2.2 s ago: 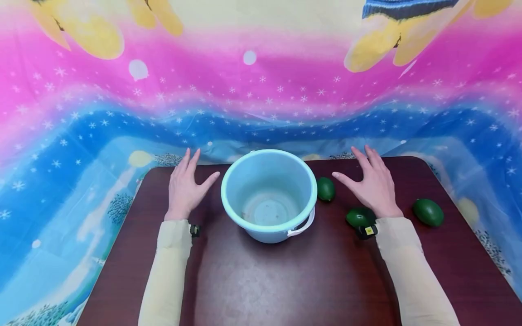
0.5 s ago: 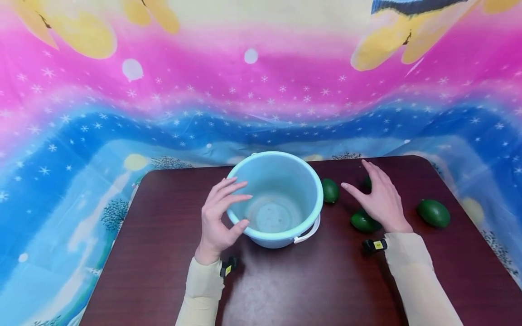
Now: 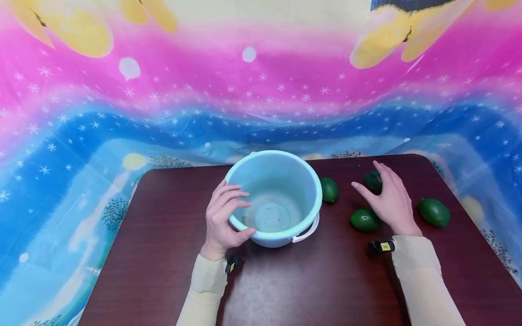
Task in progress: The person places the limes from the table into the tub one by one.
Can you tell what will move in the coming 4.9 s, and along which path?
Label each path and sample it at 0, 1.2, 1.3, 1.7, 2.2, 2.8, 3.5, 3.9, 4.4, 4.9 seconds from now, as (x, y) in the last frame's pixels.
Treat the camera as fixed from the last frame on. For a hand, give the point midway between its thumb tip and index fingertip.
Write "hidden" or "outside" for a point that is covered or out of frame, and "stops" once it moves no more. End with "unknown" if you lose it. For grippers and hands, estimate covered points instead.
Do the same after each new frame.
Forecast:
green lime: (434, 213) (434, 213) (434, 213) (434, 213) (434, 213) (432, 212) (431, 210) (429, 209) (425, 199) (421, 193)
right hand: (370, 173) (418, 176) (423, 178) (426, 186) (442, 199) (443, 212) (440, 207) (437, 204) (431, 194) (425, 187)

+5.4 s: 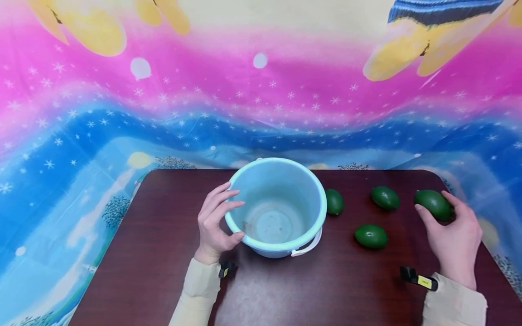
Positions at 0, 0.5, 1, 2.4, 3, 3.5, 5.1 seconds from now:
green lime: (433, 205) (429, 201) (424, 194) (411, 191) (401, 191) (394, 191) (372, 181)
right hand: (438, 199) (433, 196) (428, 191) (416, 191) (407, 191) (399, 193) (380, 183)

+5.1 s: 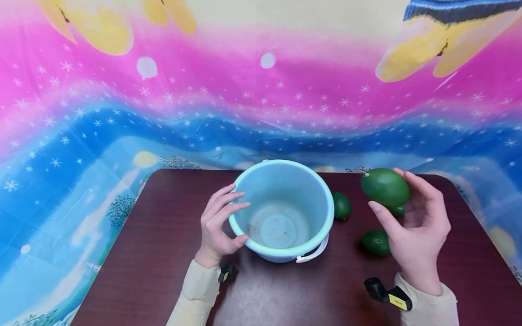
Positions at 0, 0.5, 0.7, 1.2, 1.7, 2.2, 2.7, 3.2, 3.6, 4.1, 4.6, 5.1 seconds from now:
green lime: (385, 187) (373, 191) (372, 191) (362, 194) (350, 198) (342, 200) (333, 205) (323, 208) (314, 211) (311, 212) stops
right hand: (393, 189) (378, 191) (377, 192) (367, 196) (356, 199) (346, 203) (336, 208) (326, 213) (317, 216) (314, 217) stops

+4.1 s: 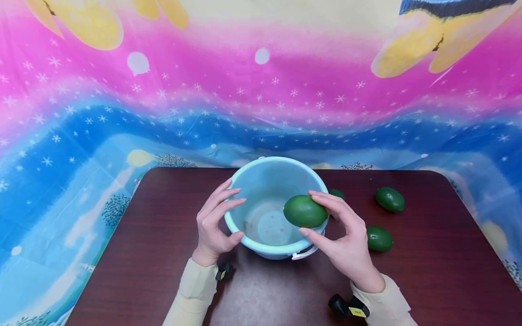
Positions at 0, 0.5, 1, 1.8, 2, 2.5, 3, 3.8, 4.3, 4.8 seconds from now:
green lime: (306, 211) (304, 211) (304, 211) (303, 210) (303, 210) (257, 223) stops
right hand: (310, 215) (309, 216) (309, 216) (307, 216) (306, 215) (310, 214) (317, 214) (342, 202) (363, 193) (381, 188)

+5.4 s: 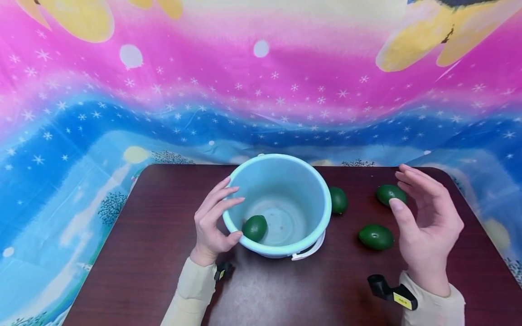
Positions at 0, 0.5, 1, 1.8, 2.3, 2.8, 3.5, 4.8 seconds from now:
right hand: (405, 186) (425, 183) (437, 178) (451, 178) (441, 176) (427, 178) (418, 183) (401, 193)

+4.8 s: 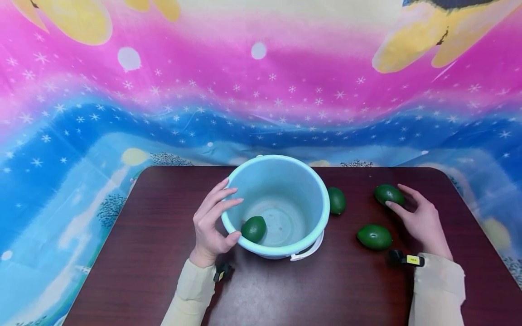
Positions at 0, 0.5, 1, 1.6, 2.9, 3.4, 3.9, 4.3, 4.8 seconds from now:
green lime: (390, 197) (387, 194) (386, 193) (391, 194) (397, 186) (399, 183) (397, 182) stops
right hand: (399, 192) (395, 193) (394, 192) (399, 193) (405, 183) (406, 181) stops

